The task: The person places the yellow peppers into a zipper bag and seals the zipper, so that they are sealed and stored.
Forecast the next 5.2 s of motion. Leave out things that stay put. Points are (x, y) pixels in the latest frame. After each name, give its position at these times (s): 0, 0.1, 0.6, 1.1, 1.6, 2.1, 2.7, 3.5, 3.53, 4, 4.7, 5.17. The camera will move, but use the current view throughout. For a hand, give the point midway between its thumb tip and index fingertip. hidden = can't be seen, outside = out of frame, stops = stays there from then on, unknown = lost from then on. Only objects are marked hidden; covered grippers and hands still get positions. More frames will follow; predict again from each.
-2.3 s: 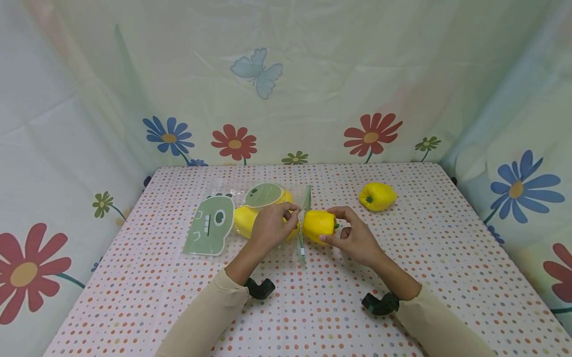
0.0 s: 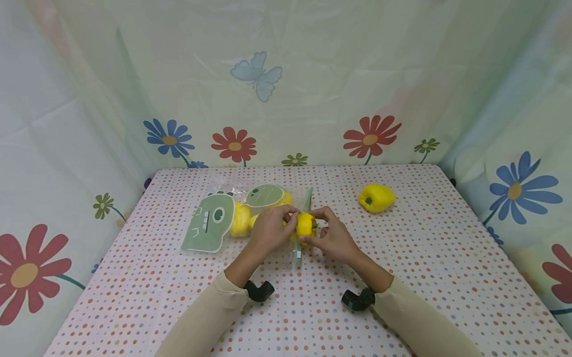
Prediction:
yellow bell pepper: (304, 225) (303, 226) (301, 231) (301, 233) (300, 232) (299, 231) (295, 231) (293, 233) (293, 233) (291, 238) stops
right hand: (317, 225) (317, 226) (316, 230) (316, 231) (313, 228) (312, 230) (310, 229) (309, 229) (309, 230) (314, 229) (375, 200) (399, 189)

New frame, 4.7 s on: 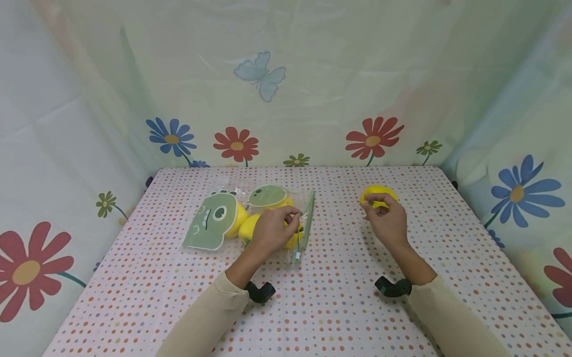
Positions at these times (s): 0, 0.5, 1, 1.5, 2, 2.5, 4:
yellow bell pepper: (379, 196) (379, 200) (378, 200) (372, 201) (372, 201) (369, 201) (367, 200)
right hand: (377, 201) (401, 191) (401, 194) (397, 201) (397, 204) (392, 204) (388, 200)

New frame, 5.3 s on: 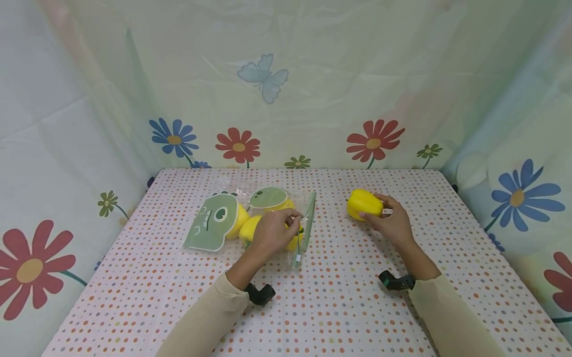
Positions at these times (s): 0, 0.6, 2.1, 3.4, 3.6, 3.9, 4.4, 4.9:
yellow bell pepper: (365, 205) (359, 205) (326, 214) (317, 218) (316, 217) (314, 215) (308, 215) (308, 216)
right hand: (382, 203) (378, 206) (345, 213) (333, 215) (332, 214) (330, 213) (323, 213) (324, 214)

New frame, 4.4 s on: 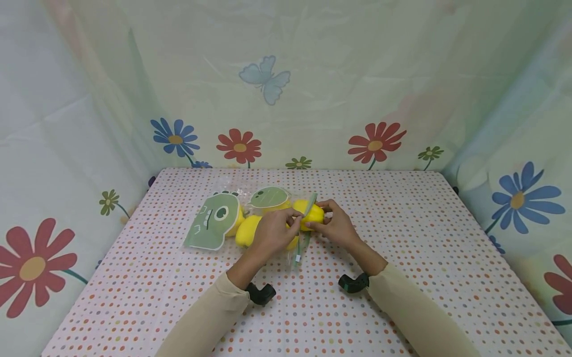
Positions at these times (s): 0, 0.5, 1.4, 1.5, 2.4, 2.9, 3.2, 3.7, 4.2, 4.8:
yellow bell pepper: (308, 215) (308, 216) (308, 216) (307, 216) (300, 211) (301, 212) (299, 211) (297, 210) stops

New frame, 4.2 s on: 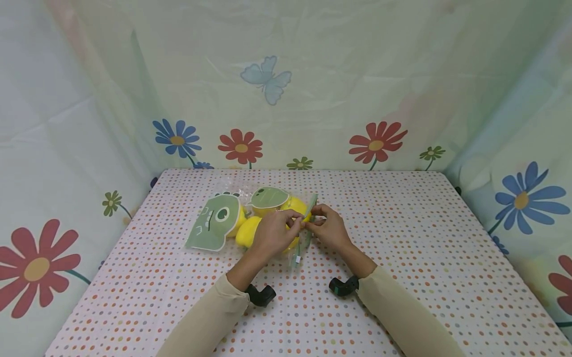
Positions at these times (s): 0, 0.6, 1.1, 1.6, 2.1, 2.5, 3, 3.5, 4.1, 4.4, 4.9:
yellow bell pepper: (291, 243) (291, 243) (291, 243) (291, 243) (291, 243) (291, 243) (291, 243) (291, 243) (291, 243) (291, 243) (281, 226)
left hand: (315, 220) (314, 217) (312, 213) (313, 212) (311, 212) (312, 212) (312, 221) (299, 259) (304, 253) stops
right hand: (318, 217) (324, 219) (318, 238) (311, 252) (308, 251) (307, 252) (306, 254) (307, 254) (307, 251) (308, 252) (313, 243)

